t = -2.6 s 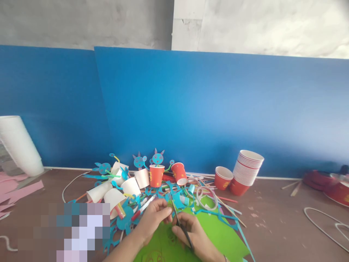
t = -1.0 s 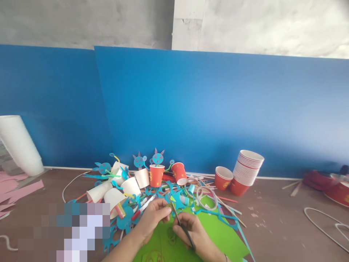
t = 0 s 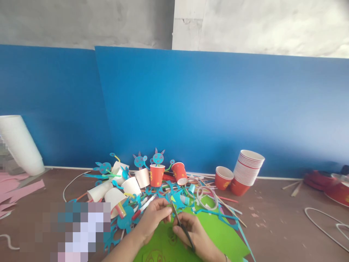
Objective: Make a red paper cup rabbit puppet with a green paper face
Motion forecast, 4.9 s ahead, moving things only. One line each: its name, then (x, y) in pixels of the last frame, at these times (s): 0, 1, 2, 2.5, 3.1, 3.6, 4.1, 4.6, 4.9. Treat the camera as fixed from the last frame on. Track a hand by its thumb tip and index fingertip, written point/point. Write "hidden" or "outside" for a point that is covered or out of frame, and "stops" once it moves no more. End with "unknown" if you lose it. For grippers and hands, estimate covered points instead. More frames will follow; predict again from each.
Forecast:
black-handled scissors: (178, 220) (178, 220) (185, 212) (183, 214) (184, 211) (200, 204) (182, 215) (180, 217) (180, 218)
small green paper cutout: (171, 206) (171, 207) (171, 224) (170, 231) hidden hidden hidden hidden hidden
green paper piece with a drawn rabbit face: (160, 257) (160, 257) (160, 257) outside (167, 237) (180, 203) (159, 202) (162, 207) (162, 208)
left hand: (173, 209)/(170, 213) (173, 211)/(170, 214) (170, 229)/(168, 230) outside/(160, 248) (162, 235)/(163, 229) (188, 245)/(186, 218) (165, 201)/(166, 208) (173, 208)/(170, 208) (173, 209)/(170, 208)
right hand: (170, 228)/(176, 231) (170, 228)/(175, 230) (174, 217)/(179, 220) (175, 216)/(178, 220) (179, 214)/(178, 215) (190, 204)/(192, 199) (175, 220)/(173, 217) (173, 223)/(171, 224) (173, 224)/(172, 226)

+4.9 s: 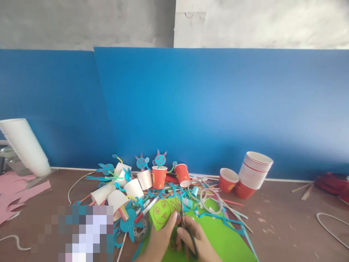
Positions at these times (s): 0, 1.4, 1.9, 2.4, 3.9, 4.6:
left hand: (175, 212)/(173, 211) (175, 215)/(177, 219) (173, 215)/(175, 217) (175, 215)/(178, 219) (172, 212)/(173, 217) unknown
right hand: (176, 229)/(175, 230) (175, 231)/(174, 229) (176, 230)/(174, 229) (176, 231)/(174, 229) (175, 230)/(179, 235) (176, 229)/(180, 237)

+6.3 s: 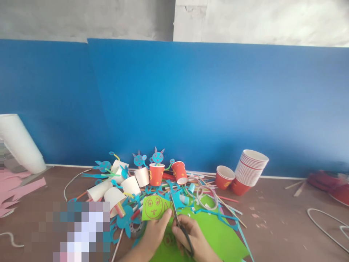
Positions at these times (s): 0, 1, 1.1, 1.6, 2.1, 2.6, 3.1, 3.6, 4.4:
black-handled scissors: (178, 221) (178, 222) (178, 221) (185, 212) (185, 215) (194, 209) (180, 218) (179, 221) (178, 221)
green paper piece with a drawn rabbit face: (156, 207) (157, 206) (158, 205) (163, 209) (169, 214) (184, 199) (168, 187) (174, 192) (177, 195)
left hand: (170, 209)/(171, 212) (171, 212)/(171, 217) (171, 212)/(169, 217) (176, 225)/(178, 218) (182, 233)/(181, 237) (180, 214)/(174, 219) (167, 200)/(166, 202) (171, 206)/(170, 208) (169, 204)/(166, 208)
right hand: (170, 227)/(174, 232) (170, 230)/(175, 233) (169, 230)/(175, 234) (177, 215)/(178, 219) (176, 218)/(180, 221) (186, 206)/(188, 218) (172, 224)/(174, 227) (170, 229)/(174, 232) (169, 231)/(175, 234)

